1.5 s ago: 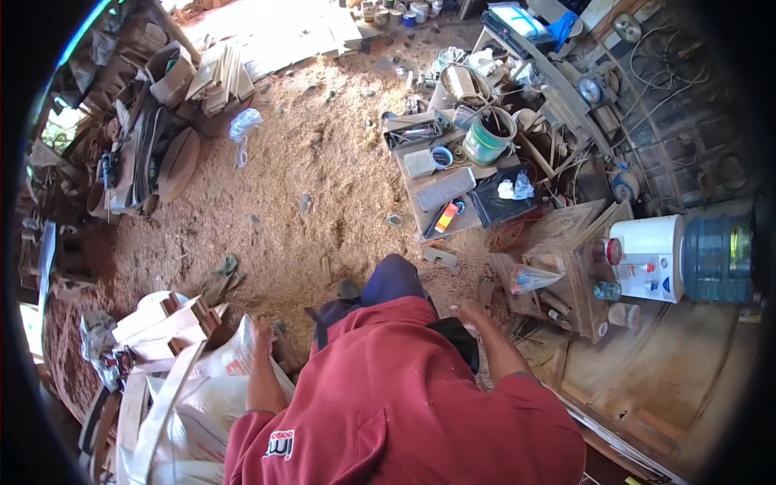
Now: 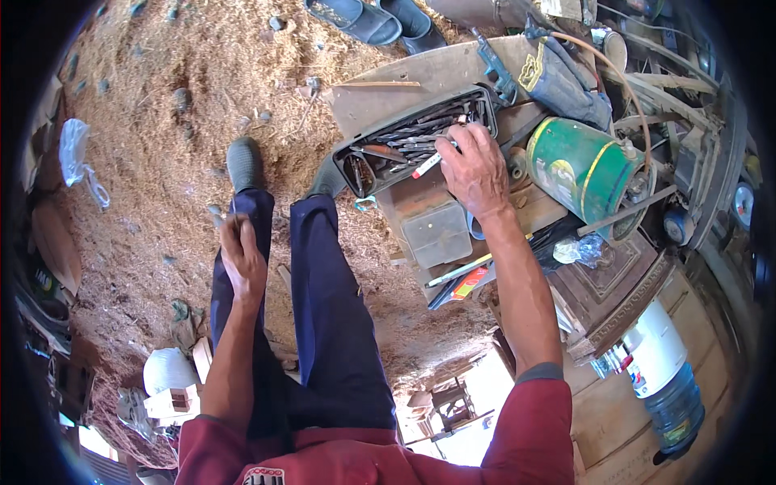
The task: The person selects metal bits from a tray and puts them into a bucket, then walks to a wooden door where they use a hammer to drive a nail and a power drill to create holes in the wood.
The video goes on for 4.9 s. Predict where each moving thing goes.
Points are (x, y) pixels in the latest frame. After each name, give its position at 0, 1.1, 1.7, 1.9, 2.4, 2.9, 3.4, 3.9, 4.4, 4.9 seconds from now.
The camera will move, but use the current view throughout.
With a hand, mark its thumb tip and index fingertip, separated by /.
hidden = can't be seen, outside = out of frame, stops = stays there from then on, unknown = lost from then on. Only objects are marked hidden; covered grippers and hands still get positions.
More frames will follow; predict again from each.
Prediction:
white marker with red cap: (432, 161) (481, 215) (486, 184) (497, 180) (384, 190) (462, 192) (449, 190) (456, 204) (477, 221) (457, 213)
bunch of metal drill bits: (444, 129) (471, 174) (454, 189) (466, 189) (387, 158) (449, 160) (427, 164) (436, 172) (467, 191) (440, 192)
single thin drill bit: (233, 211) (253, 148) (259, 142) (257, 141) (257, 140) (257, 139) (261, 139) (260, 139) (265, 139) (270, 136)
left hand: (247, 226)/(245, 217) (268, 155)/(267, 150) (269, 151)/(277, 150) (267, 151)/(276, 152) unknown
right hand: (449, 158)/(445, 146) (475, 180)/(471, 160) (442, 190)/(441, 182) (458, 187)/(456, 185) (401, 168)/(401, 157) (461, 161)/(456, 148) (451, 163)/(443, 149) (460, 174)/(448, 159) (478, 185)/(471, 172) (460, 178)/(451, 164)

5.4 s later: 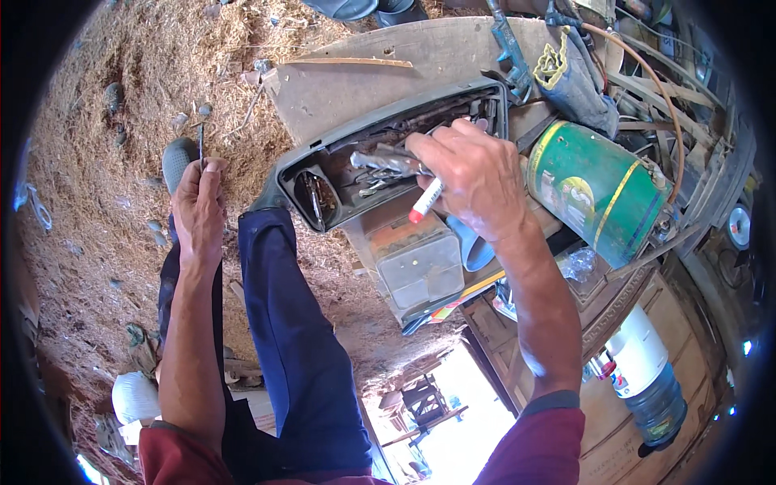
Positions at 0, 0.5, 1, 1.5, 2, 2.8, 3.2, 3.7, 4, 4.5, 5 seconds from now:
white marker with red cap: (427, 199) (451, 236) (429, 222) (447, 231) (452, 200) (442, 214) (430, 209) (438, 218) (409, 214) (357, 209) (364, 211)
bunch of metal drill bits: (398, 161) (425, 206) (400, 183) (416, 199) (418, 160) (402, 182) (392, 162) (397, 181) (377, 178) (340, 173) (332, 180)
right hand: (431, 163)/(423, 147) (445, 196)/(433, 176) (439, 200)/(413, 155) (444, 208)/(427, 171) (447, 183)/(434, 137) (443, 165)/(414, 147) (437, 161)/(421, 141) (437, 171)/(424, 152) (417, 159)/(415, 156) (381, 159)/(387, 159) (374, 163)/(375, 158)

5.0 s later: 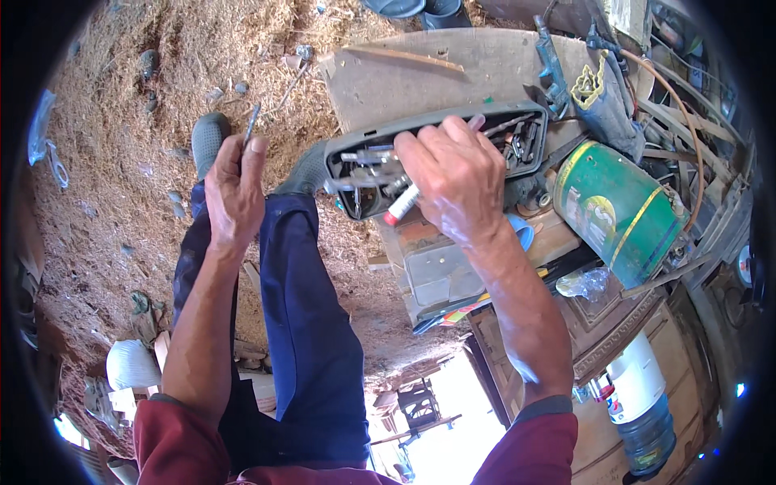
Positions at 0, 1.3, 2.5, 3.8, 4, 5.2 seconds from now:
white marker with red cap: (403, 204) (624, 316) (486, 246) hidden hidden hidden
bunch of metal drill bits: (376, 170) (655, 296) (486, 230) (442, 161) (451, 157) hidden
single thin drill bit: (251, 125) (490, 296) (440, 206) hidden hidden hidden
left hand: (260, 139)/(262, 149) (468, 316)/(492, 292) (469, 188)/(445, 201) (423, 117)/(419, 112) (394, 134)/(395, 113) (385, 67)/(375, 36)
right hand: (418, 160)/(420, 154) (618, 258)/(604, 262) (448, 205)/(439, 208) (441, 180)/(453, 188) (359, 291)/(376, 279) (266, 380)/(270, 370)

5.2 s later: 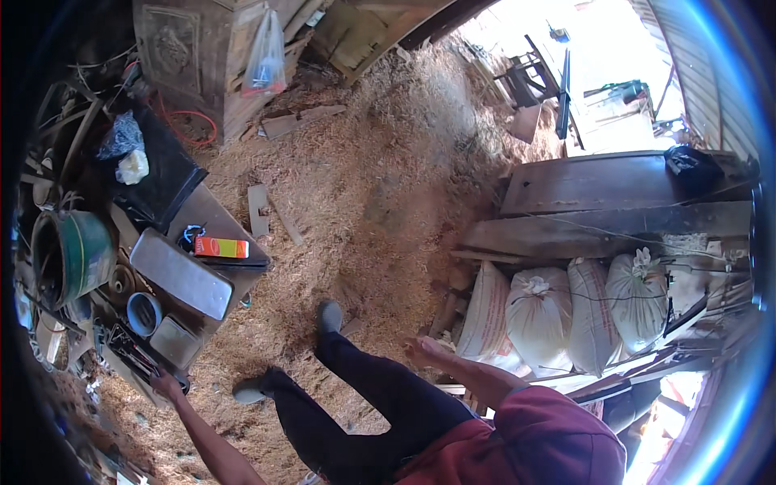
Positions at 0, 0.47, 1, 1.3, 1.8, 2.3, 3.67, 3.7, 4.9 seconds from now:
white marker with red cap: hidden hidden (449, 193) (514, 154) (553, 103) (572, 87) (540, 44) (539, 40) (570, 30)
left hand: (155, 363)/(150, 371) (152, 395)/(152, 397) (438, 218)/(431, 220) (479, 139)/(475, 145) (468, 57)/(465, 58) (491, 23)/(487, 27) outside outside outside
right hand: (403, 352)/(399, 342) (391, 346)/(388, 337) (467, 210)/(450, 211) (515, 157)/(509, 167) (555, 102)/(551, 105) (574, 85)/(570, 89) (545, 43)/(541, 46) (544, 40)/(540, 43) (573, 32)/(573, 34)

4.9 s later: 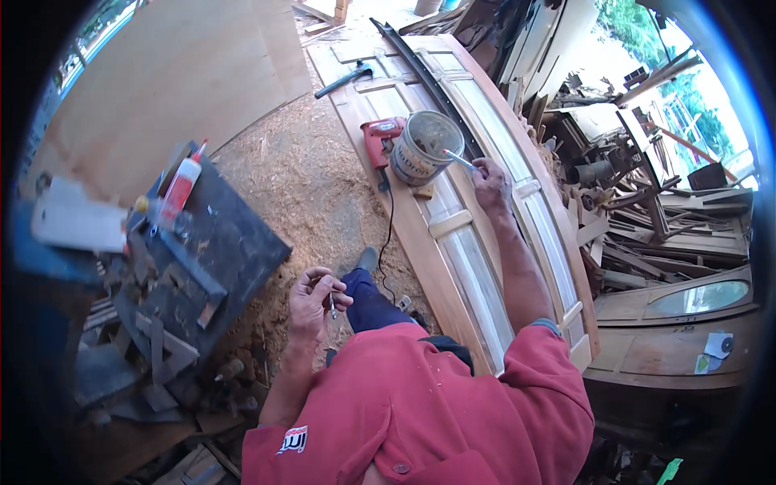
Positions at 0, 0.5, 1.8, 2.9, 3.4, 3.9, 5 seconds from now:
single thin drill bit: (331, 303) (337, 131) (369, 96) (393, 82) (399, 53) (401, 53) (536, 225)
red power drill: (380, 138) (380, 138) (391, 138) (358, 105) (367, 80) (367, 75) (468, 221)
left hand: (326, 272)/(326, 265) (329, 126)/(333, 121) (374, 97)/(371, 104) (391, 83)/(391, 88) (391, 43)/(393, 52) (383, 50)/(381, 52) (344, 74)/(344, 81)
right hand: (478, 167)/(477, 160) (446, 139)/(454, 131) (370, 160)/(398, 138) (332, 121)/(362, 117) (363, 115)/(374, 104) (368, 104)/(374, 97) (430, 222)/(456, 219)

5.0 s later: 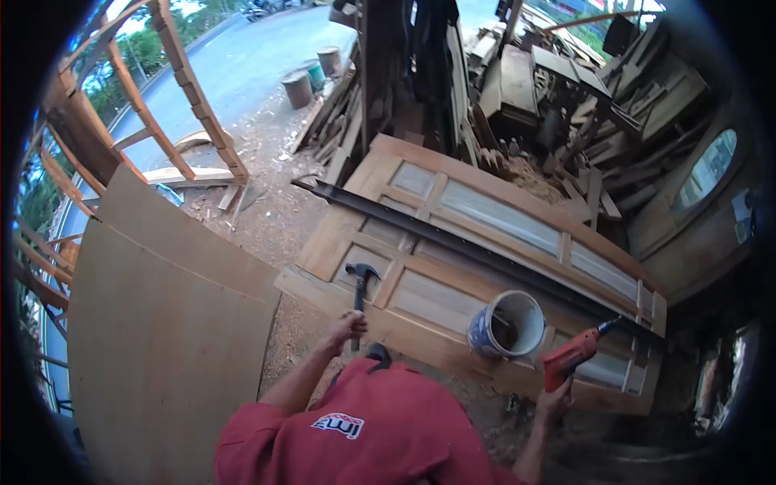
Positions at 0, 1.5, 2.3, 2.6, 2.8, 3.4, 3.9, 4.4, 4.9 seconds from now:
single thin drill bit: (616, 320) (572, 325) hidden hidden hidden hidden hidden hidden hidden
red power drill: (571, 356) (560, 336) stops
claw hammer: (359, 298) (359, 298) (359, 298) (359, 298) (359, 298) (359, 298) (360, 298) (382, 227) (390, 180)
small wooden peg: hidden hidden (301, 333) (380, 297) (416, 276) (388, 205) (378, 185) stops
small wooden peg: hidden hidden hidden hidden (466, 302) (419, 278) hidden hidden hidden
left hand: (360, 313)/(363, 317) (323, 354)/(321, 356) (326, 342)/(328, 345) (382, 294)/(382, 297) (418, 271)/(422, 280) (391, 200)/(393, 202) (377, 184)/(377, 186) stops
right hand: (551, 382)/(571, 371) (492, 336)/(491, 333) (514, 335)/(515, 332) (528, 338)/(530, 338) (470, 293)/(471, 295) (419, 273)/(427, 272) (355, 310)/(367, 310) (376, 239)/(383, 237) (384, 197)/(393, 190)

